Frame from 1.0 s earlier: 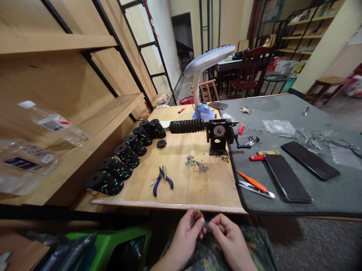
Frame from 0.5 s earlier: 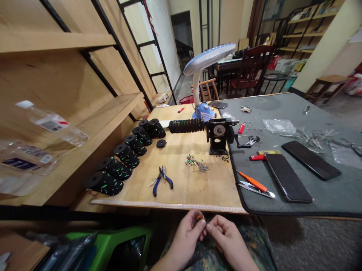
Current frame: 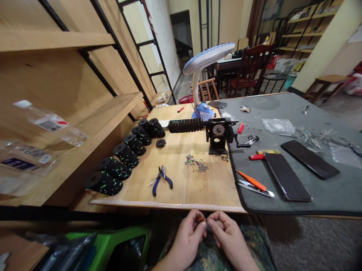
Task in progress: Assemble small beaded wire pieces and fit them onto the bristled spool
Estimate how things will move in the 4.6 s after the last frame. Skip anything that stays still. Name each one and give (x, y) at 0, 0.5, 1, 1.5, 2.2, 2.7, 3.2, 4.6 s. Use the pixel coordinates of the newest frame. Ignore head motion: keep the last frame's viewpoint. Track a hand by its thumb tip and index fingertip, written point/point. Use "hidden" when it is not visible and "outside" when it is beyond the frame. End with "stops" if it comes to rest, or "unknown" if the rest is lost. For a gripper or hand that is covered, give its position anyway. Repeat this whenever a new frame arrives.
bunch of thin wires with orange-red beads: (200, 219) (202, 223) (196, 225) (196, 226) (195, 227) (195, 228) (189, 217) (192, 216)
left hand: (209, 219)/(205, 224) (212, 227)/(208, 225) (209, 223)/(207, 230) (209, 225)/(209, 234) (210, 227)/(210, 224) (202, 227)/(206, 232) (201, 215)/(203, 215) (205, 211)/(206, 220)
right hand: (208, 218)/(209, 225) (214, 213)/(215, 223) (210, 215)/(213, 224) (210, 217)/(209, 226) (209, 220)/(214, 228) (210, 223)/(214, 228) (208, 225)/(213, 232) (205, 214)/(206, 217)

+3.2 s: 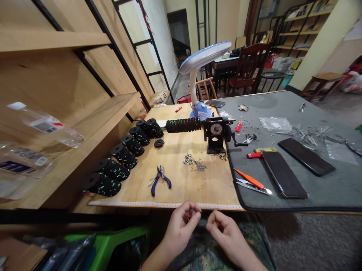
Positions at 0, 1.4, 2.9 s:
bunch of thin wires with orange-red beads: (188, 216) (191, 215) (184, 182)
left hand: (200, 214)/(201, 214) (203, 210)/(204, 219) (210, 208)/(208, 216)
right hand: (207, 224)/(212, 230) (203, 213)/(204, 216) (210, 213)/(211, 220)

